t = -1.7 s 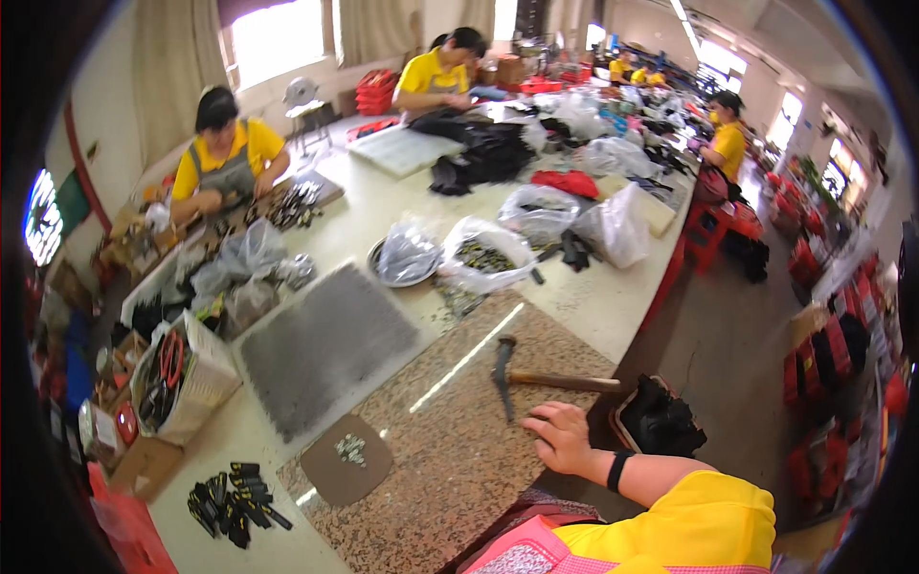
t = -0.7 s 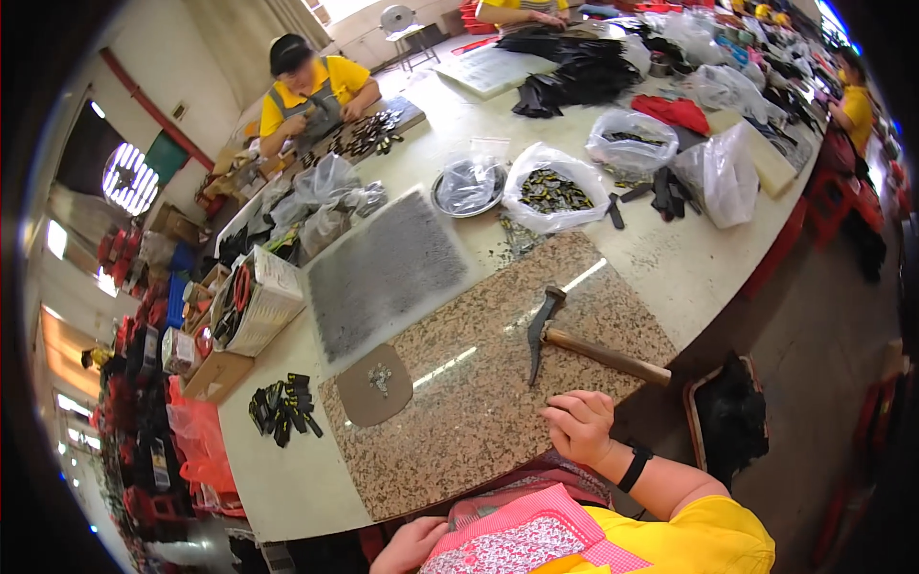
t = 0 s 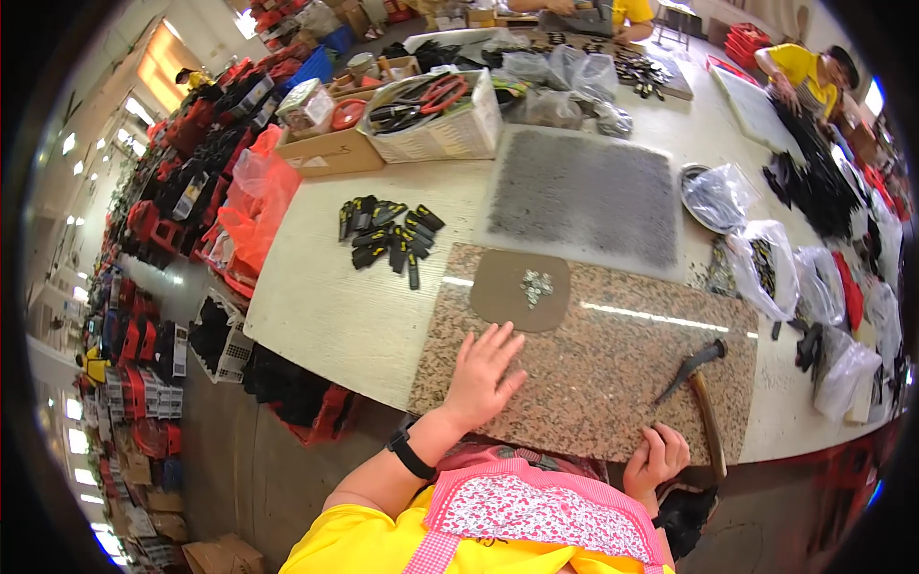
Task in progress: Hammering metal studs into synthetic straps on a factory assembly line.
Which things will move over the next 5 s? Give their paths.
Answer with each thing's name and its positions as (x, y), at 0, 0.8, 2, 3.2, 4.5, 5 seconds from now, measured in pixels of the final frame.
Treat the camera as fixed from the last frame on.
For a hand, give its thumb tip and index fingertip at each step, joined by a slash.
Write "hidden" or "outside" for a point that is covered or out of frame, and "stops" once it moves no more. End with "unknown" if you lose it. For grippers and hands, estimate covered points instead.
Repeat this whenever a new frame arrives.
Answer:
wooden-handled hammer: (701, 390) (701, 390) (701, 390) hidden (560, 410) (560, 411)
black synthetic strap: (414, 271) (402, 266) (383, 346) hidden (503, 390) (503, 390)
left hand: (515, 369)/(513, 331) (404, 275)/(396, 268) (379, 336)/(381, 332) (526, 402)/(533, 365) (483, 364)/(482, 321) (490, 330)/(492, 324)
right hand: (650, 440)/(647, 431) (637, 441)/(647, 421) (541, 384)/(568, 336) (738, 431)/(737, 403) (571, 444)/(568, 405) (571, 445)/(570, 408)

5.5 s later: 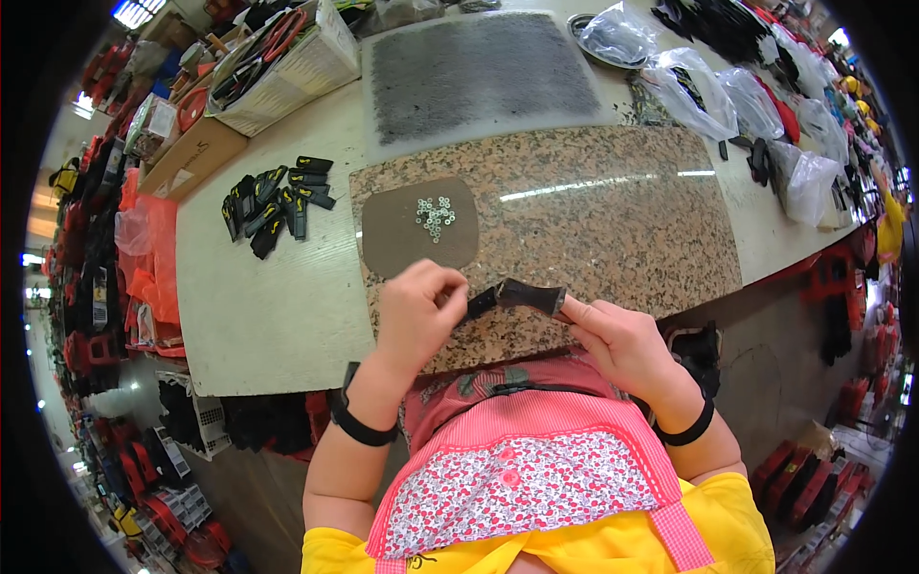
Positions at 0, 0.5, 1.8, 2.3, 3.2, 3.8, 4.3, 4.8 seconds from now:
wooden-handled hammer: (549, 303) (551, 304) (551, 315) (541, 301) (544, 303) (543, 306) (543, 308) (584, 313)
left hand: (456, 283)/(458, 280) (478, 309)/(482, 299) (466, 326)/(484, 304) (470, 319)/(475, 305) (418, 224)/(416, 222) (472, 317)/(472, 310) (472, 331)/(480, 308) (472, 330)/(472, 317)

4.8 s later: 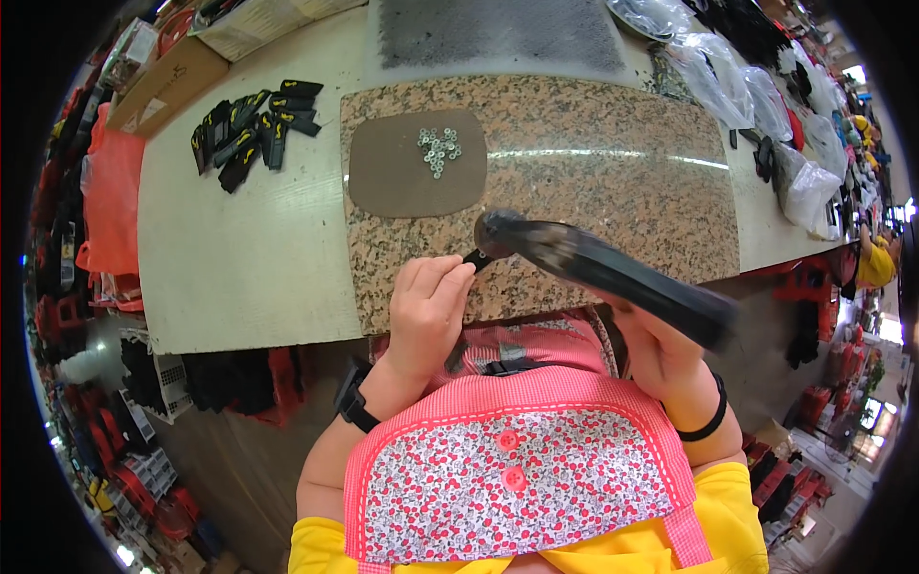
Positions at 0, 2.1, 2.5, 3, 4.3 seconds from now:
wooden-handled hammer: (603, 273) (650, 204) (650, 205) (646, 201) (565, 256)
black synthetic strap: (477, 260) (265, 256) (236, 262) stops
black synthetic strap: hidden hidden hidden (311, 199) (474, 254)
left hand: (467, 282)/(470, 266) (242, 229)/(237, 215) (265, 214)/(260, 203) (320, 170)/(311, 166) (421, 170)/(420, 165)
right hand: (602, 315)/(586, 271) (651, 237)/(661, 205) (652, 237)/(663, 204) (643, 236)/(654, 200) (590, 293)/(573, 252)

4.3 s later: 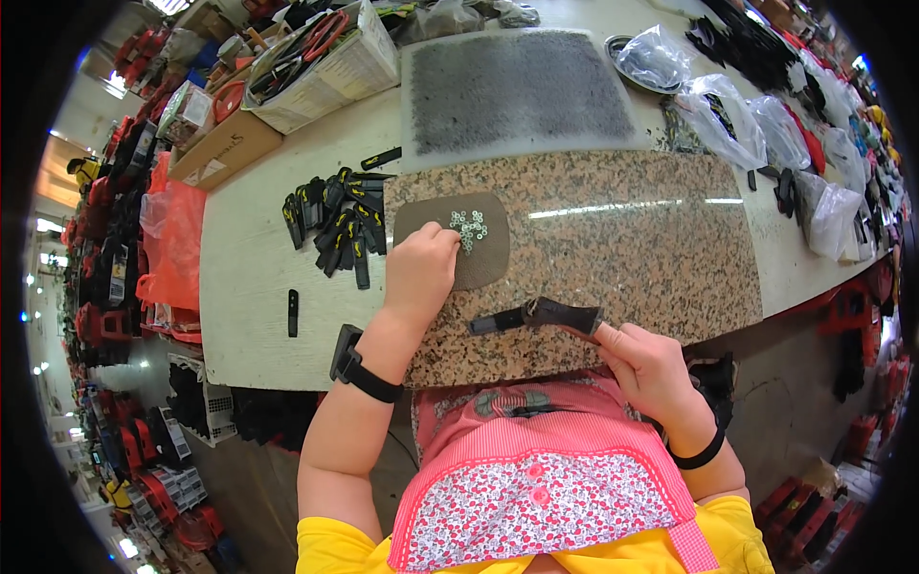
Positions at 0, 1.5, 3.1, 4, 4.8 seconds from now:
left hand: (454, 245)/(452, 241) (491, 336)/(506, 320) (489, 314)/(487, 311) (479, 348)/(499, 325) (486, 340)/(487, 331)
right hand: (602, 354)/(583, 318) (600, 360)/(583, 323) (589, 362)/(574, 323) (589, 369)/(572, 333) (598, 349)/(582, 323)

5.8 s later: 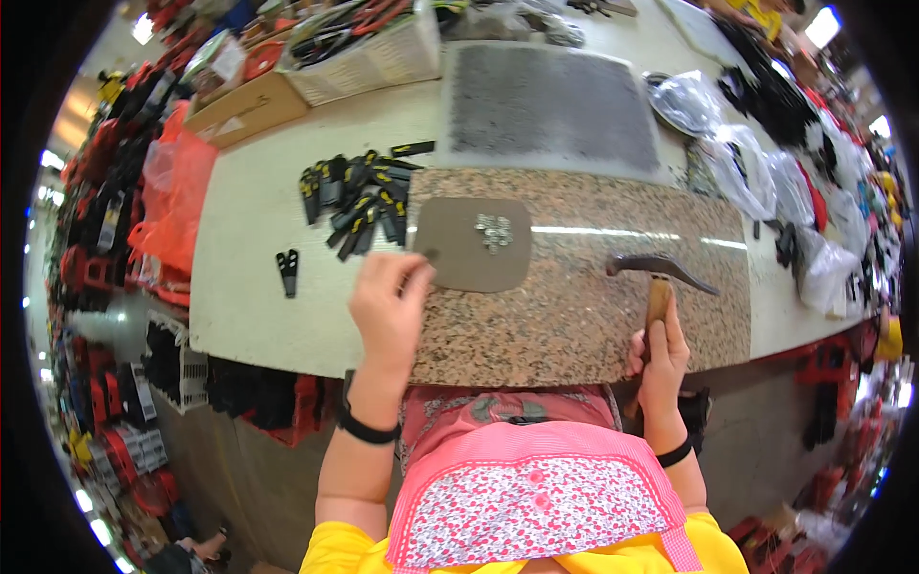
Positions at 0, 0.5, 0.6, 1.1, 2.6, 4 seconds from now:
wooden-handled hammer: (661, 291) (597, 347) (590, 346) (586, 346) (590, 352) (585, 344)
black synthetic strap: (422, 267) (525, 329) (527, 329) (514, 336) (520, 329) (512, 334)
left hand: (426, 271)/(420, 262) (512, 354)/(525, 331) (514, 353)/(528, 331) (469, 273)/(473, 244) (506, 342)/(523, 330) (469, 248)/(467, 245)
right hand: (656, 322)/(666, 291) (608, 378)/(604, 344) (602, 377)/(599, 342) (602, 378)/(595, 342) (605, 384)/(599, 348) (598, 378)/(593, 344)

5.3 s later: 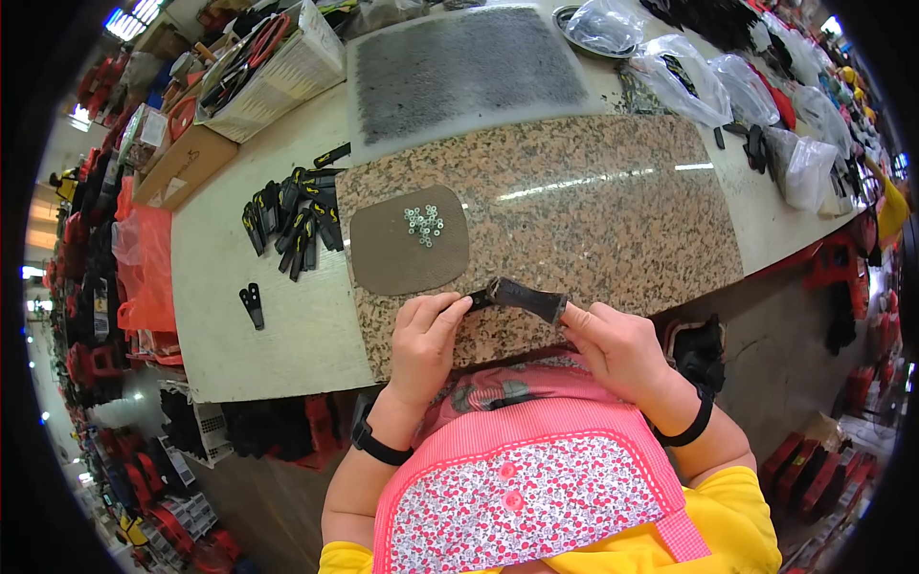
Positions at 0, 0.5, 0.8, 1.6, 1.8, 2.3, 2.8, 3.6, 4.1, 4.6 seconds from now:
wooden-handled hammer: (543, 304) (521, 303) (537, 288) (617, 230) (621, 233) (619, 237) (623, 235) (621, 236) (610, 228) (615, 228)
black synthetic strap: (475, 300) (469, 303) (469, 294) (254, 304) stops
black synthetic strap: (332, 155) (332, 155) (332, 155) (332, 155) (332, 155) (332, 155) (332, 155) (333, 143) (471, 309) (465, 315)
left hand: (455, 322)/(467, 300) (459, 312)/(459, 303) (466, 310)/(463, 297) (340, 189)/(312, 166) (339, 201)/(318, 177) (339, 197)/(340, 172) (308, 205)/(315, 194) (331, 159)/(336, 147) (467, 314)/(477, 299) (469, 349)/(469, 334)
right hand: (569, 337)/(547, 300) (564, 328)/(534, 293) (574, 311)/(554, 280) (624, 260)/(628, 224) (626, 262)/(629, 228) (626, 265)/(629, 230) (629, 264)/(633, 232) (625, 263)/(628, 231) (616, 258)/(618, 220) (622, 257)/(622, 219)

